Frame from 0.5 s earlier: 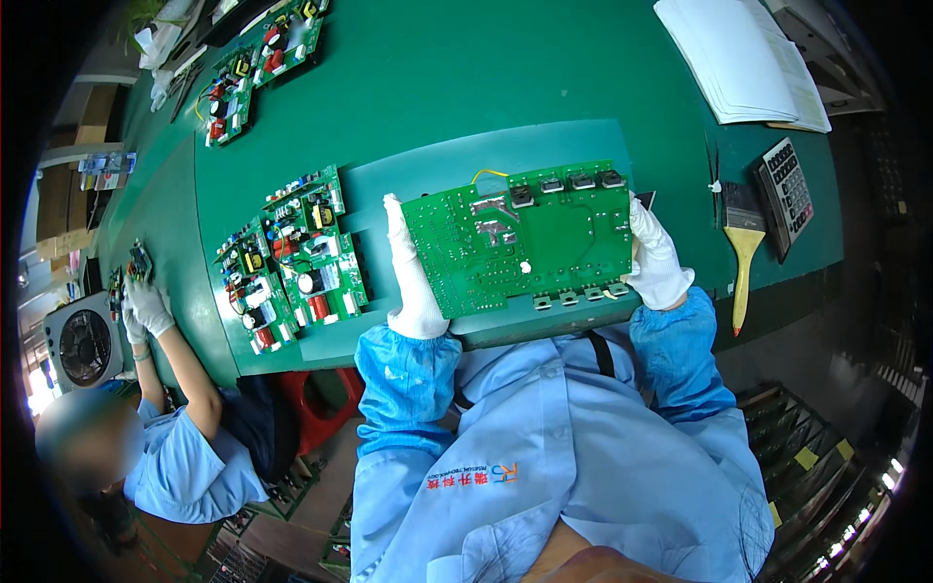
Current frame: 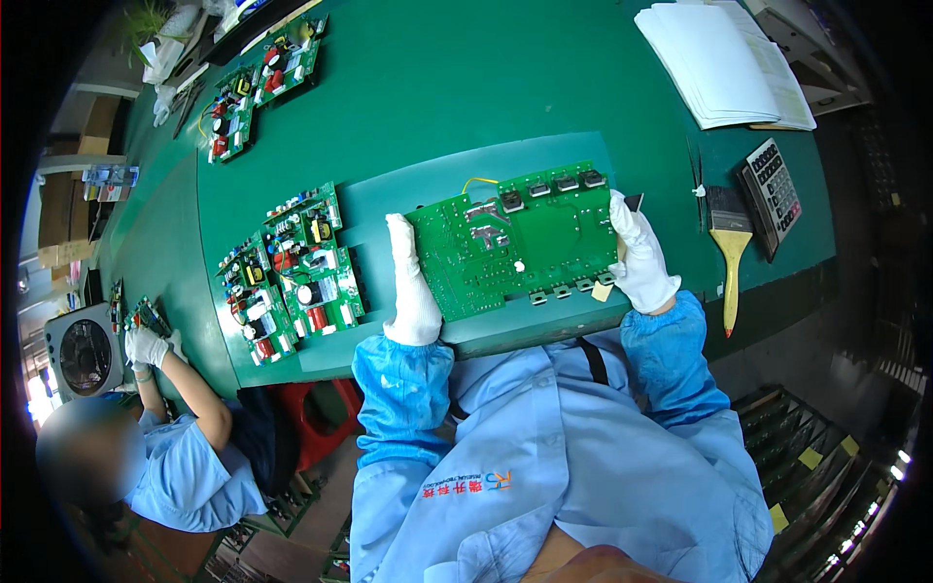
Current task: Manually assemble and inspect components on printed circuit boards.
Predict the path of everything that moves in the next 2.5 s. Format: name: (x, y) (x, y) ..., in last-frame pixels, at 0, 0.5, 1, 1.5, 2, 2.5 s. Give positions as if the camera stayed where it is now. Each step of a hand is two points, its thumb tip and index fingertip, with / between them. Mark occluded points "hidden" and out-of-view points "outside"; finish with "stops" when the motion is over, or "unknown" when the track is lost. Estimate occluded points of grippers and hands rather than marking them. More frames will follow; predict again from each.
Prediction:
green circuit board with yellow wire: (510, 245) (536, 241) (538, 255) (537, 248) (536, 229) (534, 229)
small wooden-handled brush: (622, 240) (617, 288) (609, 331) (623, 289) (634, 246) (576, 281)
left hand: (388, 216)/(437, 206) (431, 223)/(469, 212) (434, 256)/(470, 243) (441, 237)/(472, 233) (422, 224)/(463, 220) (419, 229)/(464, 224)
right hand: (616, 205)/(587, 199) (631, 235)/(626, 201) (577, 319)/(572, 286) (553, 327)/(545, 291) (635, 257)/(637, 219) (590, 299)/(588, 270)

